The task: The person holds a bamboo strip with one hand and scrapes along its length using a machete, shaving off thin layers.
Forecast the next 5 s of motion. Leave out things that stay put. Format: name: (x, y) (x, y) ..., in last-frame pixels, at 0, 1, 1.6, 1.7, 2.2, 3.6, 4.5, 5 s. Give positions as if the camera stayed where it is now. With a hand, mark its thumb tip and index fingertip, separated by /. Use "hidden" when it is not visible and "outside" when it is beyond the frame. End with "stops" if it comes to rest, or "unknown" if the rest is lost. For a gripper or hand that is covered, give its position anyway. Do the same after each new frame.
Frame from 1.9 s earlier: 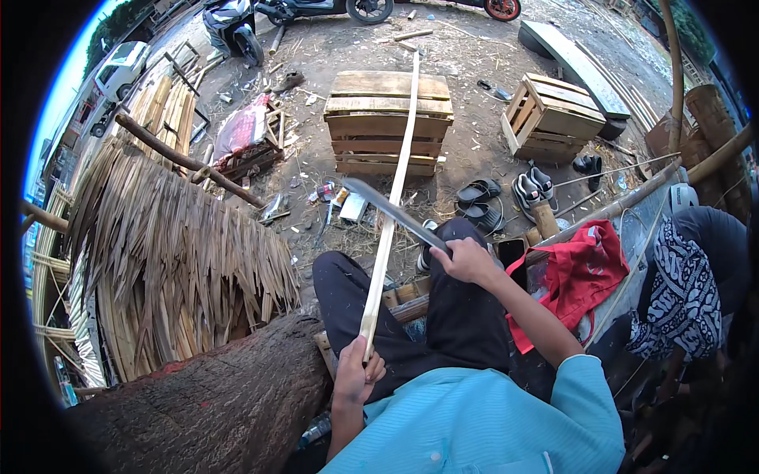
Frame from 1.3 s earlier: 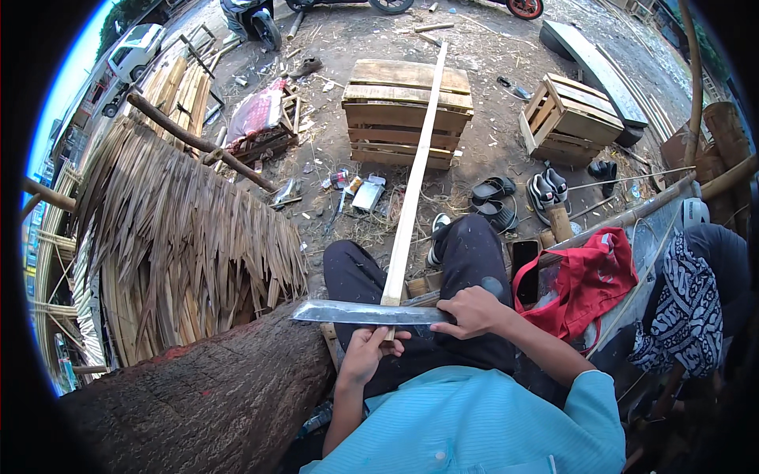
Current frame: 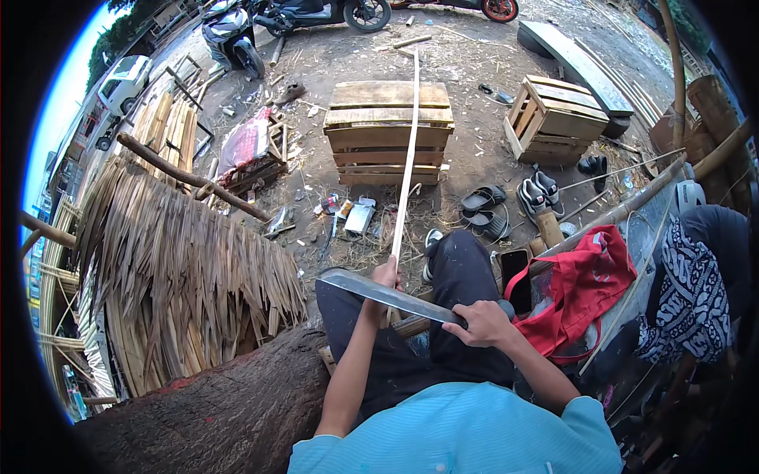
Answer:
long bamboo strip: (403, 199) (401, 218) (414, 229) (418, 231) (414, 230) (422, 220) (438, 214) (442, 214)
machete: (401, 300) (399, 230) (390, 259) (383, 293) (377, 311) (397, 318) (418, 313) (417, 296)
left hand: (393, 257)/(397, 271) (384, 340)/(395, 356) (388, 352)/(396, 365) (391, 350)/(398, 363) (391, 351)/(398, 364) (394, 359)/(400, 371) (397, 365)/(404, 380) (396, 364)/(400, 377)
right hand: (445, 324)/(460, 315) (451, 272)/(472, 262) (448, 296)/(468, 279) (444, 312)/(464, 291) (443, 323)/(464, 301) (453, 314)/(472, 293) (464, 296)/(484, 279) (466, 283)/(484, 263)

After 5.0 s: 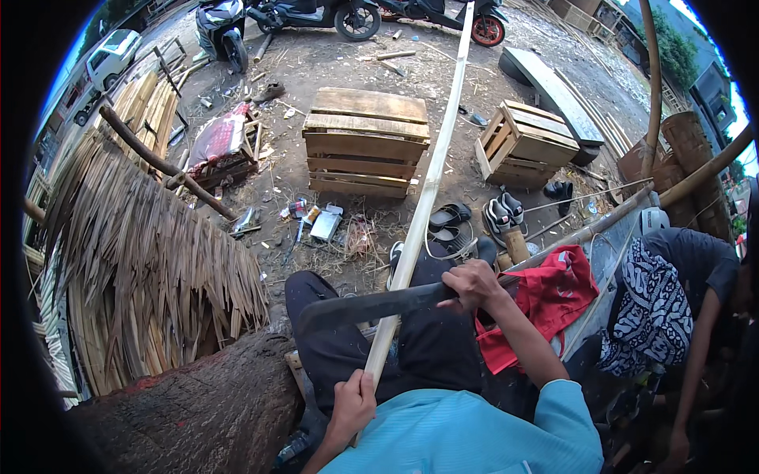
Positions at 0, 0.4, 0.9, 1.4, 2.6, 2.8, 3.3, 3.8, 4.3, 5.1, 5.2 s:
long bamboo strip: (419, 225) (428, 234) (430, 222) (384, 220) (362, 248) (368, 248) (371, 253) (374, 263) stops
machete: (389, 303) (388, 322) (474, 185) (419, 214) (472, 228) (424, 237) (333, 353) (342, 359) (343, 349) (349, 341) (343, 364)
left hand: (369, 370)/(372, 383) (373, 370)/(374, 384) (373, 363)/(376, 378) (358, 332)/(369, 351) (352, 347)/(364, 362) (354, 344)/(366, 360) (356, 338)/(370, 352) (361, 349)/(372, 365) (362, 354)/(371, 360) (356, 336)/(370, 351) (356, 334)/(371, 349)
right hand: (438, 292)/(455, 274) (435, 303)/(451, 283) (485, 230)/(486, 244) (449, 271)/(456, 281) (484, 255)/(503, 253) (450, 284)/(458, 289) (388, 368)/(402, 352) (395, 366)/(409, 350) (392, 361)/(401, 341) (404, 360)/(428, 343) (398, 373)/(422, 352)

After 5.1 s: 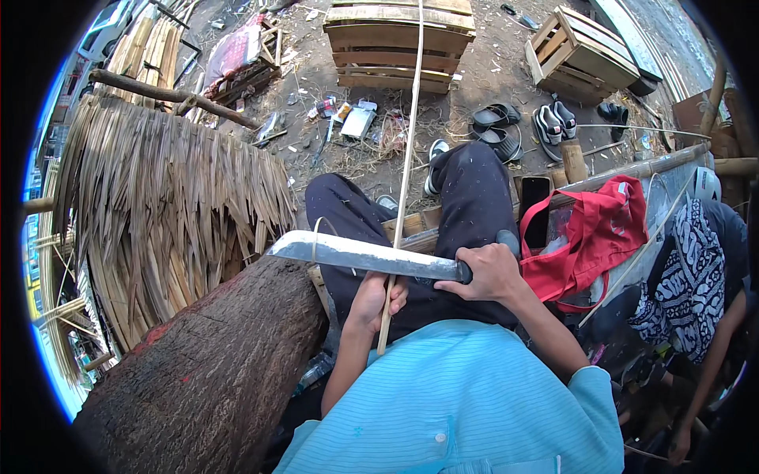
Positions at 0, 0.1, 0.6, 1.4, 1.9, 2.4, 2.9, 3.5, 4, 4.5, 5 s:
machete: (377, 257) (369, 285) (361, 268) (365, 288) (364, 275) (369, 297) (361, 280) (360, 288) (362, 257) (363, 281) (370, 244)
left hand: (385, 251)/(400, 269) (386, 249)/(402, 268) (387, 279)/(413, 297) (385, 276)/(403, 306) (382, 275)/(398, 303) (384, 276)/(404, 302) (372, 270)/(391, 289) (379, 271)/(393, 297) (377, 270)/(390, 293) (378, 273)/(390, 296) (381, 273)/(386, 302)
right hand: (438, 283)/(468, 264) (430, 299)/(460, 274) (420, 286)/(450, 265) (423, 294)/(455, 272) (425, 297)/(456, 278) (428, 301)/(458, 277) (422, 295)/(452, 275) (426, 294)/(455, 273) (426, 285)/(454, 268) (428, 289)/(456, 267) (431, 273)/(456, 252)

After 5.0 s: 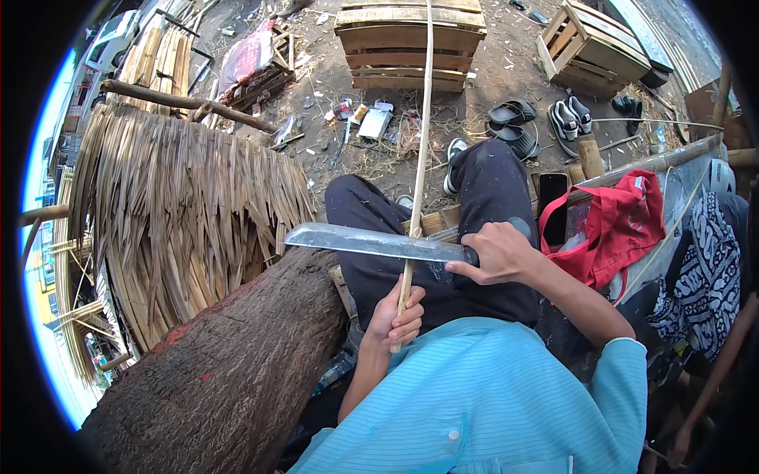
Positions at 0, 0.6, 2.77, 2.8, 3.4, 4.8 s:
machete: (389, 244) (391, 241) (390, 211) (387, 227) (401, 192) (401, 234)
left hand: (401, 273)/(406, 301) (398, 276)/(399, 304) (389, 283)/(393, 310) stops
right hand: (450, 272)/(474, 251) (453, 265)/(477, 243) (448, 252)/(474, 234) (448, 258)/(474, 239) (451, 232)/(478, 220) (463, 240)/(483, 217)

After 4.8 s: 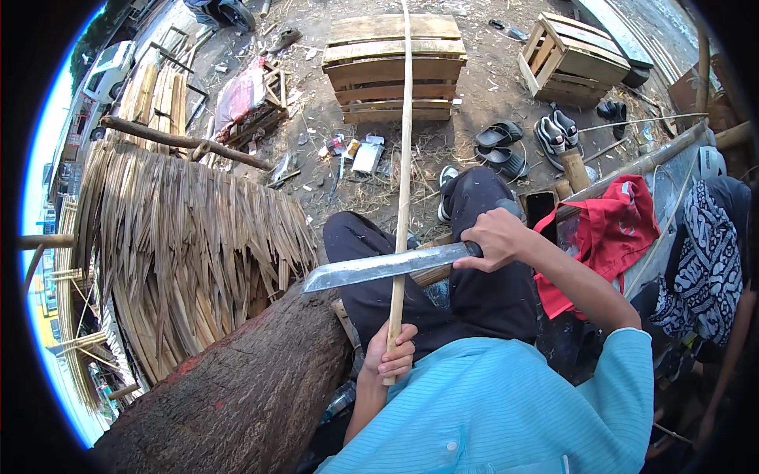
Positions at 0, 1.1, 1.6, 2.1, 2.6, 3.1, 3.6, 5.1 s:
long bamboo strip: (404, 192) (404, 190) (405, 190) (406, 186) (408, 186) (411, 186) (414, 185) (416, 161)
machete: (397, 264) (392, 270) (397, 241) (401, 210) (392, 244) (404, 217) (410, 162) (435, 117)
right hand: (456, 266)/(475, 242) (454, 267)/(477, 248) (455, 249)/(476, 233) (454, 237)/(472, 220) (450, 243)/(470, 224) (456, 219)/(473, 204) (455, 189)/(473, 183) (464, 151)/(477, 151)

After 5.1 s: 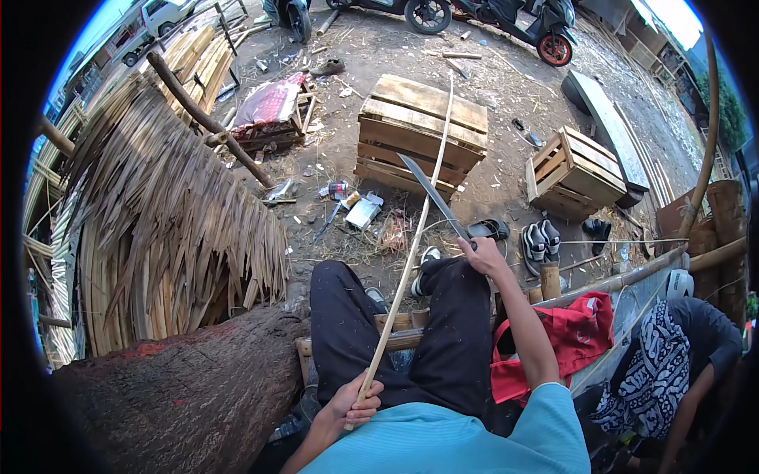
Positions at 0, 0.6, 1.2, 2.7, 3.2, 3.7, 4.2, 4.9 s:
long bamboo strip: (416, 241) (406, 244) (409, 217) (465, 192) (451, 184) (453, 188) (463, 219) (472, 222)
machete: (440, 203) (502, 242) (379, 304) (382, 320) (407, 251) (370, 339) (493, 163) (370, 336)
left hand: (367, 365)/(365, 392) (370, 353)/(375, 371) (370, 361)/(377, 379) (374, 376)/(377, 390) (370, 374)/(374, 389) (371, 365)/(376, 374) (373, 394)/(377, 402) (378, 378)/(377, 394)
right hand: (456, 241)/(466, 243) (509, 256)/(526, 266) (429, 332)/(451, 320) (447, 328)/(475, 307) (462, 288)/(485, 275) (431, 337)/(452, 313) (506, 222)/(516, 227) (430, 353)/(456, 336)

